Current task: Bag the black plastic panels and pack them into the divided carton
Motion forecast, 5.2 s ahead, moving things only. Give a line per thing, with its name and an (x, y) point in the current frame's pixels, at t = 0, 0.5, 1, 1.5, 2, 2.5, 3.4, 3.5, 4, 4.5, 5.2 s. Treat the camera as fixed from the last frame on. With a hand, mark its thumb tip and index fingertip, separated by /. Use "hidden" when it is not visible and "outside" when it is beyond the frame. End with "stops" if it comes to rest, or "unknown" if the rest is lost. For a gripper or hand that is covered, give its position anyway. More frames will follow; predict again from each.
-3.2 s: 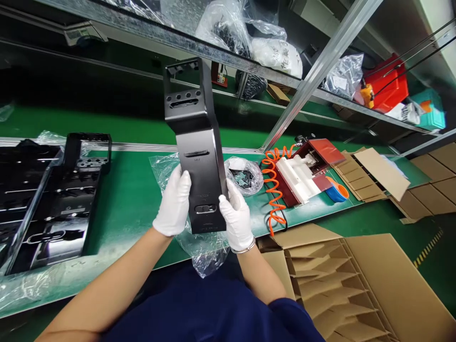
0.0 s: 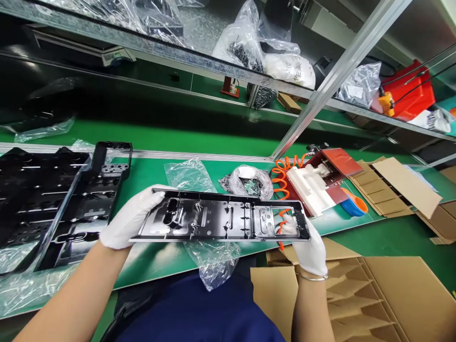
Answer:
black plastic panel: (221, 219) (270, 217) (264, 214) (248, 213) (233, 211) (260, 212) (267, 236) (268, 233) (265, 236) (257, 234) (255, 231)
clear plastic bag: (207, 247) (207, 247) (183, 175) (176, 168) (176, 168) (176, 168) (181, 178) (182, 178) (181, 177) (181, 178) (177, 176)
left hand: (172, 193)/(175, 191) (178, 171)/(167, 165) (185, 167)/(192, 165) (183, 190)/(195, 180) unknown
right hand: (300, 221)/(294, 213) (327, 243)/(333, 248) (326, 241)/(332, 254) (315, 234)/(320, 246) (317, 235)/(317, 249) (340, 255)/(342, 246) (311, 262)/(316, 242) (312, 257)/(318, 240) (321, 259)/(322, 240) (308, 251)/(311, 255) (301, 251)/(303, 245)

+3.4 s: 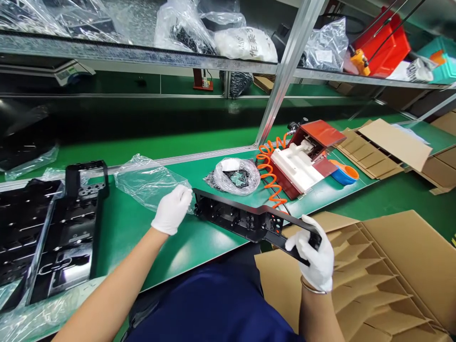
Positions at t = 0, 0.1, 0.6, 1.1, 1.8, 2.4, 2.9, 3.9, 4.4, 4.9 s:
black plastic panel: (253, 222) (255, 220) (253, 223) (246, 223) (242, 220) (241, 217) (241, 218) (203, 204) (184, 201) (175, 195)
clear plastic bag: (151, 183) (153, 184) (154, 183) (155, 184) (148, 183) (146, 182) (147, 181) (171, 192) (162, 188) (165, 190)
left hand: (188, 191)/(186, 199) (194, 198)/(190, 206) (184, 191)/(181, 201) (188, 207)/(183, 217) (185, 202)/(181, 212) (189, 208)/(184, 218) (191, 204)/(191, 211) (220, 227)/(218, 234) (203, 213)/(204, 220) (208, 222)/(208, 228)
right hand: (297, 238)/(302, 218) (298, 234)/(303, 215) (307, 233)/(307, 214) (295, 228)/(300, 231) (288, 229)/(290, 224) (285, 226)/(285, 217) (280, 226)/(282, 216) (243, 226)/(245, 221) (221, 224)/(226, 211) (205, 214)/(203, 211)

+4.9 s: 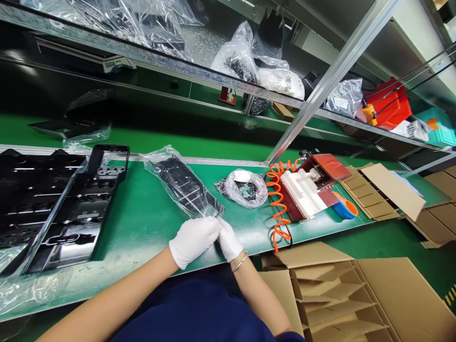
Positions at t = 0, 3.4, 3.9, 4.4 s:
black plastic panel: (191, 195) outside hidden hidden
clear plastic bag: (187, 188) outside hidden hidden
clear plastic bag: hidden hidden (28, 204) (61, 181)
left hand: (215, 228)/(212, 234) (241, 270)/(247, 270) (83, 266)/(112, 260) (58, 211)/(66, 206)
right hand: (214, 219)/(211, 216) (328, 278)/(320, 276) unknown

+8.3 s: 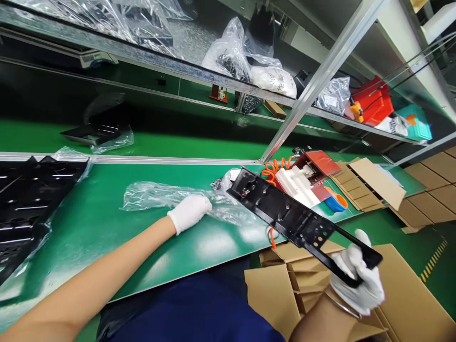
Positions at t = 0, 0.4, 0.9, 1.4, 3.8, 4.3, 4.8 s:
black plastic panel: (299, 223) (261, 210) (217, 213) (211, 215) hidden hidden (196, 228)
clear plastic bag: (189, 201) (206, 239) (213, 223) stops
left hand: (204, 212)/(205, 216) (171, 206)/(166, 194) (140, 203)/(150, 184) (133, 206)/(145, 187) unknown
right hand: (357, 262)/(358, 232) (314, 236)/(316, 217) (282, 230)/(280, 226) (281, 230)/(279, 224) (231, 235)/(227, 220) (232, 190)/(234, 187) unknown

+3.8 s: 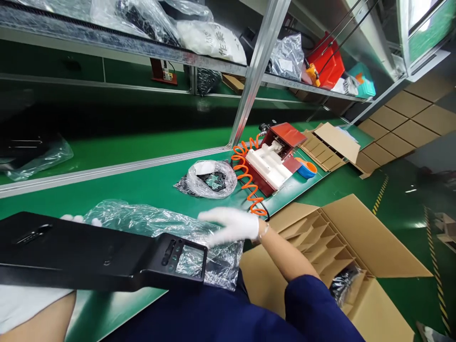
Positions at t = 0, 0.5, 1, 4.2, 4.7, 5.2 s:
black plastic panel: hidden hidden (161, 242) (302, 196) (283, 175) hidden
right hand: (205, 235)/(199, 221) (203, 184)/(205, 181) unknown

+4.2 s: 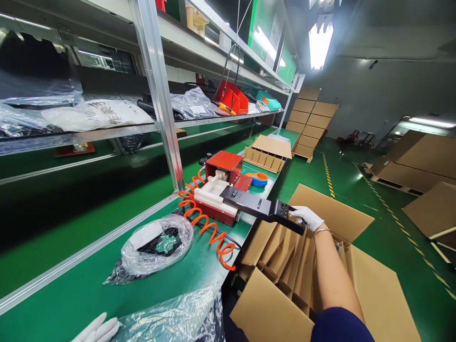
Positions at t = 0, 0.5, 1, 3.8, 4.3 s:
black plastic panel: (260, 207) (236, 197) hidden hidden (266, 208)
right hand: (289, 214)/(286, 213) (247, 182)/(245, 182) unknown

